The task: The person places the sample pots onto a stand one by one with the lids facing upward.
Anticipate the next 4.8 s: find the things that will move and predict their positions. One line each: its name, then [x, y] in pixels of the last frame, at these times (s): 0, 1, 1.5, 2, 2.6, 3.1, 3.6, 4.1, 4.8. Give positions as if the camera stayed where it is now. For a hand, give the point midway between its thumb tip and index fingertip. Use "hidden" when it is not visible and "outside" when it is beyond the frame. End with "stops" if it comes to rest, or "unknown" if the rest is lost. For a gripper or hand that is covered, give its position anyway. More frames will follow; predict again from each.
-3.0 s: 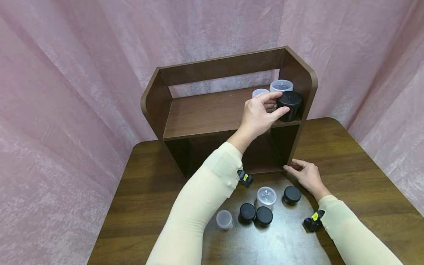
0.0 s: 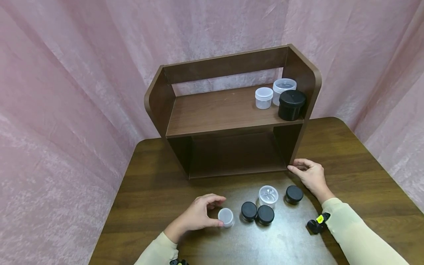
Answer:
small translucent white pot: [226, 217] [225, 217] [225, 217] [225, 217] [225, 216] [225, 211] [226, 202] [232, 195] [240, 172]
left hand: [223, 211] [227, 217] [227, 217] [227, 217] [226, 216] [226, 211] [227, 202] [234, 195] [239, 171]

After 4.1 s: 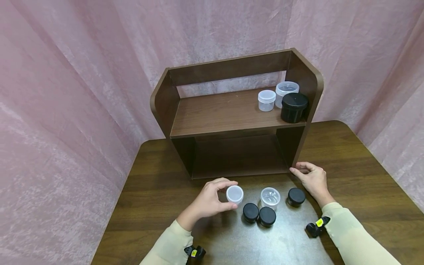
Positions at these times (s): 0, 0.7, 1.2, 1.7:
small translucent white pot: [235, 195] [241, 171] [246, 140] hidden
left hand: [236, 195] [241, 171] [245, 139] unknown

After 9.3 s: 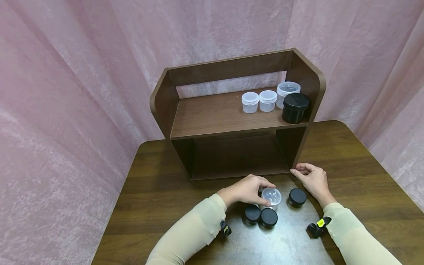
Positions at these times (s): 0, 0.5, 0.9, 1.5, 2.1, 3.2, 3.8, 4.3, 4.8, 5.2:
medium clear plastic pot: [271, 199] [271, 198] [270, 197] [268, 193] [265, 186] [256, 170] [246, 156] [236, 139] [230, 119] hidden
left hand: [270, 196] [270, 196] [270, 195] [267, 190] [264, 182] [254, 166] [244, 152] [232, 133] [228, 112] unknown

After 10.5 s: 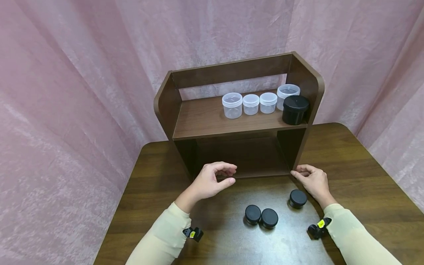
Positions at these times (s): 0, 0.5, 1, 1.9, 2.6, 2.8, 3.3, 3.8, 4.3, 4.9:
small black pot: [252, 214] [252, 214] [252, 214] [253, 214] [252, 213] [251, 210] [249, 199] [249, 188] [250, 176] [253, 161]
left hand: [234, 175] [249, 200] [253, 210] [252, 213] [251, 210] [251, 208] [249, 196] [248, 186] [248, 175] [251, 158]

